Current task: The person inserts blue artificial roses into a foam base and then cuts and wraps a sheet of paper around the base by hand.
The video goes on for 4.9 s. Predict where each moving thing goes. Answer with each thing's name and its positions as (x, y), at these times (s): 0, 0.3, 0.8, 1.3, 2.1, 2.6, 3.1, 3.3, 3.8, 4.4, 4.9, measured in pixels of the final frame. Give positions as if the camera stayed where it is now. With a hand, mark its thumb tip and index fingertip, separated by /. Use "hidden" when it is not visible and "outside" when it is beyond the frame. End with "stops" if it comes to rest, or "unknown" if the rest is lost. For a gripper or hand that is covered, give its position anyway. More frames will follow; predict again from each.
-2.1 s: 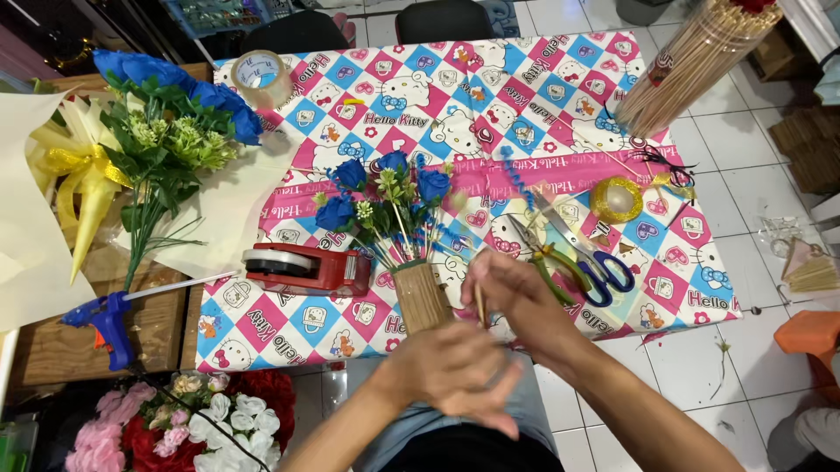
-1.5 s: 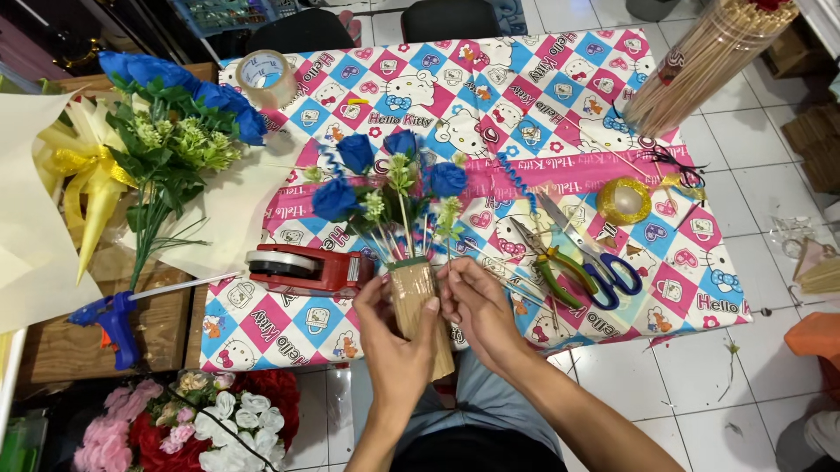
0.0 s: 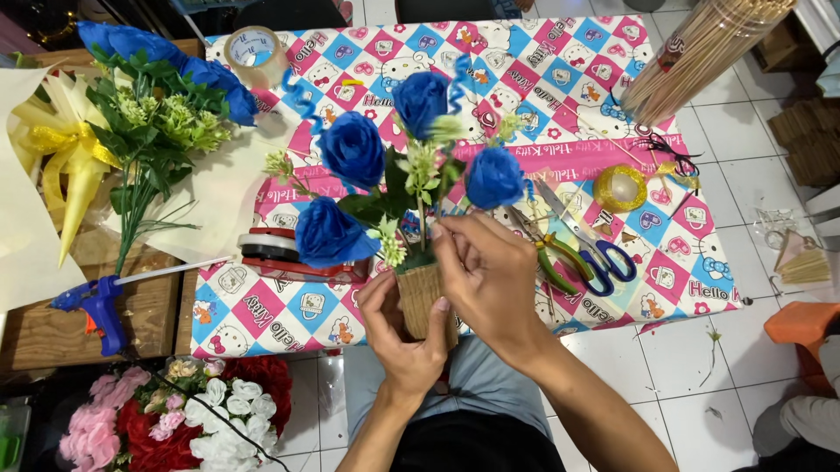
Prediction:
blue rose arrangement in a brown-wrapped foam base: (412, 223) (407, 223) (413, 227) (415, 231) (399, 231) (307, 237) (361, 229) (378, 226) (388, 223) (383, 226) (393, 231)
pale green flower sprig on a skewer: (444, 142) (451, 177) (454, 192) (468, 203) (431, 214) (307, 198) (378, 201) (400, 200) (400, 197) (398, 205) (418, 207)
pale green flower sprig on a skewer: hidden hidden hidden hidden hidden hidden (481, 128) (583, 142) (540, 197) (493, 232) (496, 156)
left hand: (438, 303)/(393, 278) (434, 301)/(390, 276) (437, 309)/(393, 281) (433, 296)/(394, 283) (428, 297)/(393, 290) (367, 299)/(327, 293) (401, 299)/(361, 281) (410, 297)/(372, 277) (416, 296)/(377, 278) (411, 301)/(372, 282) (420, 304)/(380, 282)
right hand: (434, 230)/(430, 235) (434, 241)/(430, 248) (431, 245)/(431, 242) (435, 254)/(433, 251) (437, 253)/(434, 247) (404, 197)/(410, 173) (454, 157)/(464, 106) (546, 126)/(551, 160) (513, 187)/(542, 197) (586, 231)/(584, 224) (580, 198)/(576, 209)

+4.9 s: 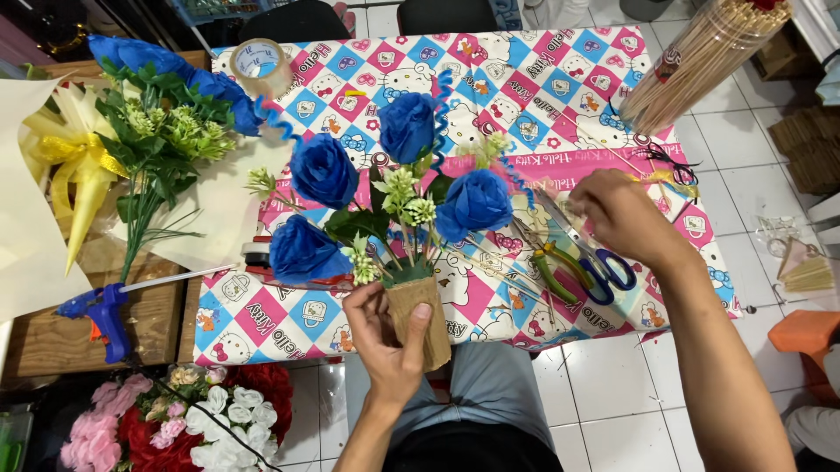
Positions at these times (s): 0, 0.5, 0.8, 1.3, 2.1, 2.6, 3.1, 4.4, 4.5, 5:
blue rose arrangement in a brown-wrapped foam base: (394, 236) (471, 265) (464, 264) (467, 265) (457, 252) (458, 247) (452, 255) (363, 243) (357, 244) (357, 248)
pale green flower sprig on a skewer: (419, 212) (520, 264) (507, 262) (514, 261) (500, 252) (497, 245) (486, 254) (376, 221) (368, 220) (373, 225)
pale green flower sprig on a skewer: (496, 163) (508, 69) (481, 69) (470, 77) (457, 125) (447, 149) (436, 178) (318, 173) (307, 172) (310, 175)
left hand: (420, 308)/(381, 286) (466, 337)/(430, 291) (466, 340)/(432, 294) (467, 336)/(431, 287) (460, 333)/(429, 303) (458, 325)/(426, 299) (456, 329)/(424, 300) (399, 314)/(361, 299) (395, 314)/(356, 299) (394, 318)/(354, 303)
right hand: (579, 204)/(575, 214) (538, 163)/(501, 172) (553, 202)/(479, 181) (542, 250)/(558, 247) (533, 192)/(513, 182) (541, 243)/(546, 243) (553, 259)/(558, 255) (527, 249)/(540, 245) (508, 264)/(517, 260) (507, 257)/(492, 233)

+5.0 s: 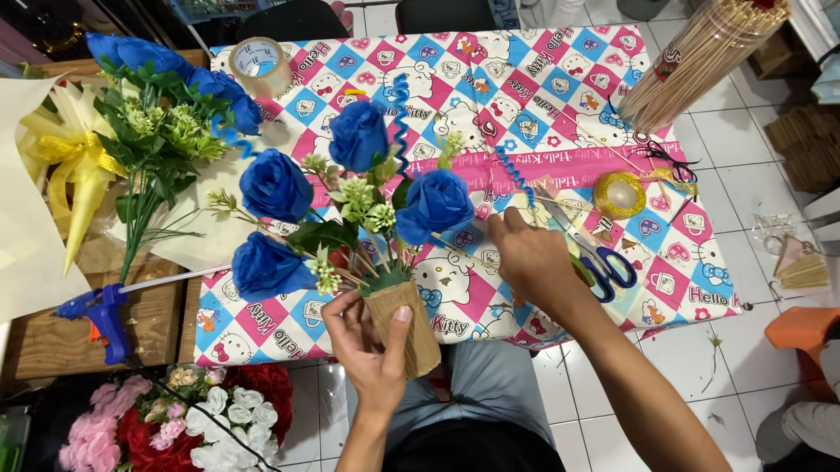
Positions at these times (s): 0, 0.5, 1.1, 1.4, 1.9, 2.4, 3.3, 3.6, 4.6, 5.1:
blue rose arrangement in a brown-wrapped foam base: (364, 240) (363, 238) (361, 240) (370, 244) (382, 247) (388, 250) (401, 256) stops
pale green flower sprig on a skewer: (379, 218) (377, 216) (374, 221) (383, 220) (395, 223) (400, 224) (429, 233) (429, 231) (425, 232) (432, 233)
pale green flower sprig on a skewer: (316, 167) (314, 163) (309, 166) (320, 166) (335, 165) (342, 164) (369, 174) stops
blue pipe-cleaner spiral on a skewer: (472, 236) (481, 215) (481, 139) (544, 117) (524, 124) (521, 124) (490, 108) (476, 115) (453, 120) (462, 126)
left hand: (402, 311)/(361, 296) (401, 310)/(360, 295) (400, 314)/(359, 297) (406, 314)/(367, 297) (417, 319)/(378, 297) (420, 321)/(383, 299) (428, 325)/(390, 307) stops
right hand: (512, 250)/(496, 227) (526, 179)/(523, 186) (512, 220)/(505, 211) (502, 188)/(509, 187) (482, 200)/(489, 193) (479, 208)/(480, 197) (455, 192)/(469, 198) (450, 198)/(459, 203) (449, 202)/(443, 214) (439, 164)/(457, 180)

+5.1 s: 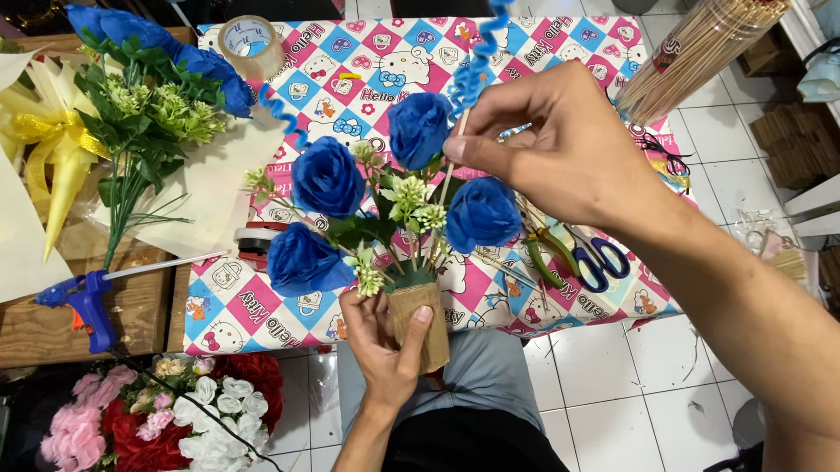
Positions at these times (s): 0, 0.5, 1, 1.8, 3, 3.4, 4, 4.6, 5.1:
blue rose arrangement in a brown-wrapped foam base: (398, 241) (418, 249) (380, 226) (396, 226) (407, 231) (407, 236) (395, 235) (414, 239) (402, 232)
pale green flower sprig on a skewer: (430, 218) (456, 231) (399, 194) (422, 197) (455, 203) (449, 214) (433, 206) (455, 218) (436, 199)
pale green flower sprig on a skewer: (366, 153) (395, 166) (332, 144) (349, 145) (380, 143) (372, 151) (358, 156) (377, 160) (372, 148)
blue pipe-cleaner spiral on a skewer: (469, 102) (475, 131) (409, 104) (430, 101) (472, 111) (464, 123) (447, 134) (488, 135) (466, 142)
left hand: (425, 310)/(385, 293) (433, 315)/(394, 293) (416, 294)/(375, 278) (424, 295)/(382, 286) (430, 298)/(378, 265) (427, 300)/(379, 277) (426, 300)/(372, 275) (432, 304)/(372, 277) (427, 297)/(370, 272)
right hand: (443, 142)/(461, 160) (457, 180)/(465, 192) (475, 203)/(545, 136) (443, 230)/(518, 168) (449, 212)/(548, 162) (449, 224)/(546, 161) (439, 228)/(524, 150) (457, 220)/(564, 159) (443, 236)/(534, 140)

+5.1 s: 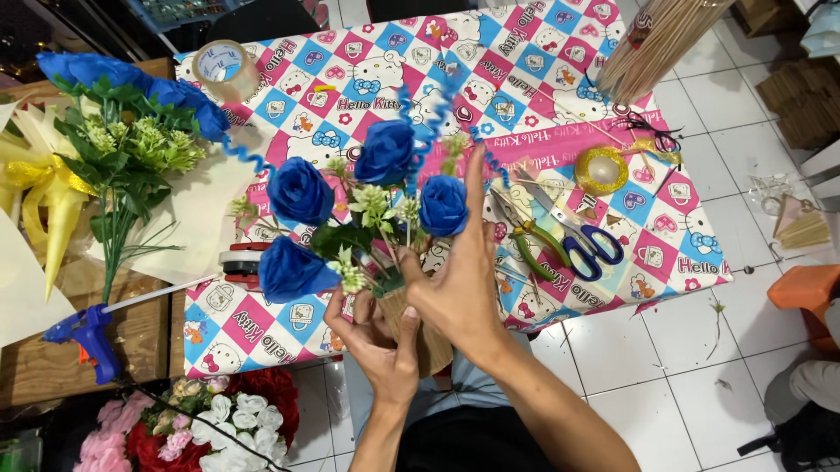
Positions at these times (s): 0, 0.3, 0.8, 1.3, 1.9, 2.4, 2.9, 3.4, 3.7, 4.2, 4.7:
blue rose arrangement in a brown-wrapped foam base: (378, 246) (390, 242) (397, 247) (397, 251) (371, 248) (381, 248) (370, 244) (372, 248) (367, 246) (342, 236) (321, 248)
pale green flower sprig on a skewer: (408, 210) (434, 203) (447, 208) (430, 208) (409, 207) (421, 214) (419, 199) (416, 216) (413, 212) (386, 196) (352, 209)
pale green flower sprig on a skewer: (337, 167) (352, 160) (359, 165) (364, 174) (326, 169) (341, 169) (323, 158) (328, 163) (321, 161) hidden hidden
blue pipe-cleaner spiral on a skewer: (420, 155) (443, 143) (453, 153) (446, 157) (405, 150) (417, 161) (416, 166) (415, 172) (405, 173) (389, 163) (355, 176)
left hand: (408, 309)/(351, 289) (420, 306)/(360, 287) (425, 312)/(366, 292) (427, 316)/(369, 305) (403, 309)/(346, 291) (409, 312)/(353, 295) (400, 310)/(346, 292) (400, 317)/(329, 287) (400, 311)/(342, 293) (390, 302)/(338, 285) (366, 313)/(316, 300)
right hand: (410, 249)/(486, 146) (410, 224)/(520, 145) (432, 199)/(543, 136) (438, 187)/(535, 126) (389, 243)/(473, 173) (409, 234)/(499, 172) (393, 244)/(484, 176) (401, 240)/(505, 189) (398, 249)/(487, 183) (431, 235)/(478, 200) (508, 196)/(528, 204)

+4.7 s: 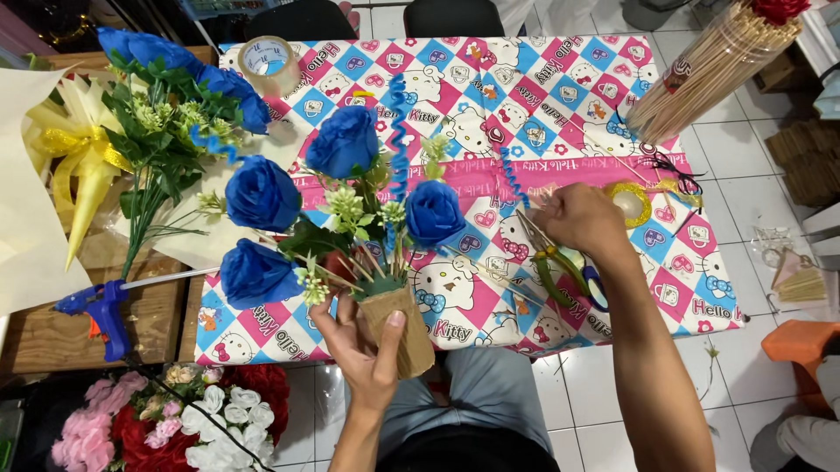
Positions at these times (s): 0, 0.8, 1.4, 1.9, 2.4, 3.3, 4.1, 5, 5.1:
blue rose arrangement in a brown-wrapped foam base: (357, 246) (383, 255) (397, 251) (435, 255) (439, 264) (436, 270) (412, 257) (424, 243) (428, 252)
pale green flower sprig on a skewer: (391, 212) (429, 225) (445, 222) (493, 230) (499, 241) hidden (466, 221) (467, 206) (475, 222)
blue pipe-cleaner spiral on a skewer: (399, 181) (436, 190) (450, 188) (497, 206) (505, 217) (476, 256) hidden (473, 179) (482, 193)
blue pipe-cleaner spiral on a skewer: (522, 197) (510, 201) (535, 141) (449, 93) (365, 46) (371, 128) (336, 133) (335, 112) (355, 125)
left hand: (394, 316)/(345, 297) (413, 325)/(357, 292) (417, 322)/(368, 292) (441, 324)/(397, 301) (442, 332)/(396, 298) (447, 331)/(402, 291) (436, 323)/(387, 285) (379, 274)/(321, 256) (378, 273)/(324, 253)
right hand: (536, 217)/(555, 227) (526, 197)/(530, 209) (547, 171)/(540, 171) unknown

